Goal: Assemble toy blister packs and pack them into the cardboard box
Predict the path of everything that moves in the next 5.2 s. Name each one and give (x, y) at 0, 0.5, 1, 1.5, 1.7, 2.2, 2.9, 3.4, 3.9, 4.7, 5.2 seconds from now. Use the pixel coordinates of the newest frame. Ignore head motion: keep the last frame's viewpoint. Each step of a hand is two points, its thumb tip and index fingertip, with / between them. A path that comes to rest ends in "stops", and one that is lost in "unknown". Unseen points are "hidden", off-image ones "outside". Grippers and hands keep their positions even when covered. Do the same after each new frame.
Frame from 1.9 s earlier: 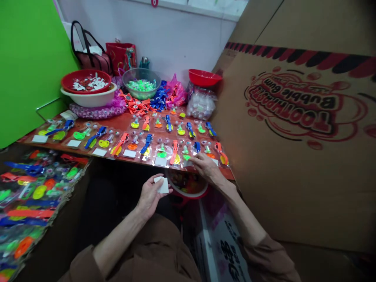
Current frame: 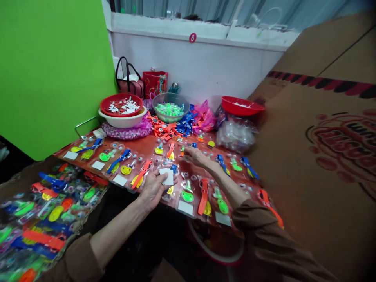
stack of white cards: (167, 177) (164, 174) (140, 170) (140, 173) (141, 173) (163, 175) (179, 170) (181, 172) (187, 186) (195, 197) (192, 204)
small white card: hidden hidden (162, 149) (158, 158) stops
small white card: hidden hidden hidden hidden hidden (174, 162) (185, 159) stops
small white card: hidden hidden hidden hidden hidden hidden hidden hidden hidden (237, 168) (244, 173)
left hand: (171, 173)/(170, 169) (167, 167)/(162, 164) (146, 164)/(142, 161) (142, 169)/(141, 166) (145, 169)/(142, 164) (166, 169)/(165, 168) (183, 167)/(182, 164) (187, 168)/(185, 164) (188, 180)/(189, 178) (198, 189)/(197, 187) (195, 202)/(191, 191)
right hand: (184, 155)/(183, 156) (168, 165)/(169, 170) (161, 149)/(163, 151) (158, 153)/(156, 154) (152, 153)/(153, 154) (180, 162)/(182, 164) (202, 140)/(200, 140) (188, 171)/(189, 171) (219, 168)/(219, 171) (231, 169)/(229, 173) (244, 170)/(240, 169)

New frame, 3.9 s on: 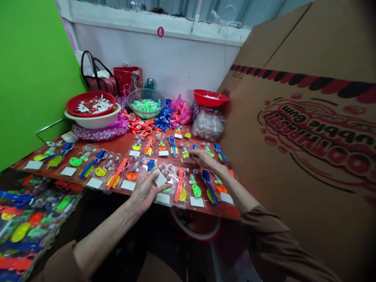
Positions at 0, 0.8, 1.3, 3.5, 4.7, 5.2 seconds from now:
stack of white cards: (159, 178) (166, 187) (163, 193) hidden hidden hidden
small white card: hidden (199, 153) (213, 158) hidden hidden (210, 159)
left hand: (160, 172)/(160, 170) (168, 179)/(167, 177) (166, 191)/(163, 182) (67, 135)/(71, 135) (133, 227)/(138, 219) (139, 262)/(139, 244)
right hand: (192, 157)/(192, 160) (199, 156)/(198, 160) (215, 156)/(211, 156) unknown

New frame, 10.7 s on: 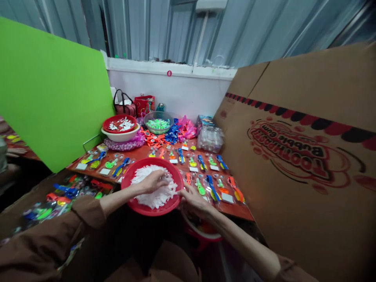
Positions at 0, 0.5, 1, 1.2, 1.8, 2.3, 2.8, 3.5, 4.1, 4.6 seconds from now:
red bowl of white plastic pieces: (153, 186) (156, 186) (155, 186) (155, 186) (156, 185) (155, 185) (158, 180) (167, 153) (161, 121) (160, 123)
handful of white plastic pieces: hidden hidden hidden hidden (156, 172) (155, 172) (152, 170) (143, 156) (135, 155) (139, 157)
left hand: (168, 184)/(166, 183) (161, 169)/(160, 170) (158, 163)/(162, 166) (159, 163)/(164, 165) (154, 160)/(161, 159) (152, 161)/(159, 161) (151, 158)/(155, 159) (143, 145)/(145, 145) (134, 145)/(137, 144) (139, 148)/(141, 148)
right hand: (177, 194)/(174, 187) (178, 194)/(176, 189) (176, 193)/(174, 187) (176, 192)/(174, 187) (175, 192)/(175, 188) (174, 190)/(173, 185) (176, 188)/(176, 183) (183, 161)/(185, 160) (167, 123)/(168, 123) (152, 141)/(152, 141)

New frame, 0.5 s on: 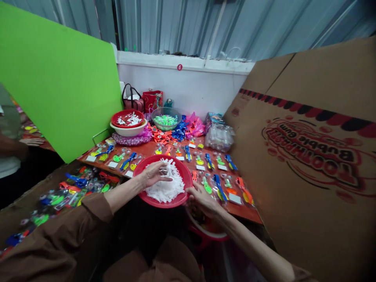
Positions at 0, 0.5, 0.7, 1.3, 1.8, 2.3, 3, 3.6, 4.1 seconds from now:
red bowl of white plastic pieces: (163, 181) (162, 181) (162, 181) (163, 180) (162, 180) (165, 175) (175, 149) (169, 117) (168, 118)
handful of white plastic pieces: hidden hidden hidden (163, 168) (162, 168) (160, 165) (151, 151) (143, 150) (146, 152)
left hand: (169, 165)/(168, 166) (166, 159)/(170, 163) (167, 158)/(172, 161) (162, 156)/(168, 155) (160, 156)/(166, 157) (158, 153)/(163, 155) (151, 140)/(154, 140) (142, 140)/(145, 139) (147, 143)/(149, 143)
right hand: (185, 191)/(183, 185) (183, 189)/(181, 183) (183, 189)/(181, 184) (183, 188)/(182, 185) (181, 187)/(180, 182) (184, 185)/(183, 180) (191, 158)/(193, 157) (176, 119)/(176, 119) (160, 137)/(159, 137)

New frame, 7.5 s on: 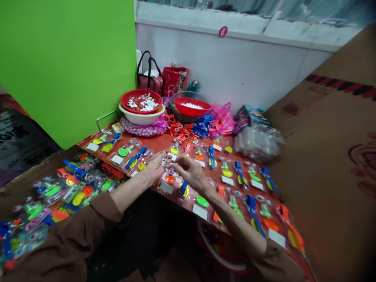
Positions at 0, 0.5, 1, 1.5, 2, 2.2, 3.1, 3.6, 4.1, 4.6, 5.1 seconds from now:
handful of white plastic pieces: (166, 163) (179, 169) (193, 175) (202, 182) (207, 188) (211, 193) (212, 184) (204, 175) (206, 178) (203, 176) (198, 175)
right hand: (174, 164)/(175, 164) (186, 173)/(185, 171) (212, 172)/(211, 168) (219, 177)/(219, 179) (229, 179)/(223, 176) (224, 186)/(217, 181) (261, 180)/(256, 178) (214, 187)/(209, 184) (221, 167)/(218, 169) (224, 154)/(223, 157) (224, 140)/(223, 142)

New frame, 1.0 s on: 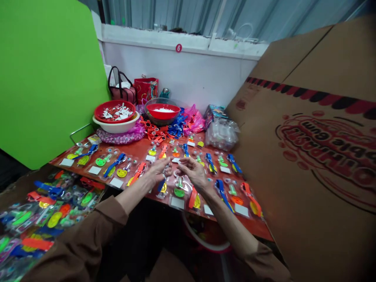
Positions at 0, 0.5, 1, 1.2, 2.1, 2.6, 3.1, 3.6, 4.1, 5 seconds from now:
handful of white plastic pieces: (166, 171) (175, 176) (179, 180) (182, 184) (184, 176) (178, 170) (179, 172) (176, 171) (173, 171) (200, 248)
left hand: (176, 157)/(175, 161) (183, 167)/(179, 170) (190, 170)/(185, 174) (196, 172)/(192, 175) (190, 167)/(189, 167) (184, 162)/(183, 161) (183, 162)/(185, 163) (183, 160)/(180, 163) (177, 162)/(176, 160) (213, 229)/(211, 232)
right hand: (178, 164)/(179, 162) (188, 168)/(189, 170) (196, 169)/(193, 168) (191, 175)/(187, 172) (223, 166)/(220, 164) (183, 178)/(179, 176) (187, 160)/(186, 162) (192, 148)/(192, 152) (193, 137)/(193, 139) (250, 210)/(246, 208)

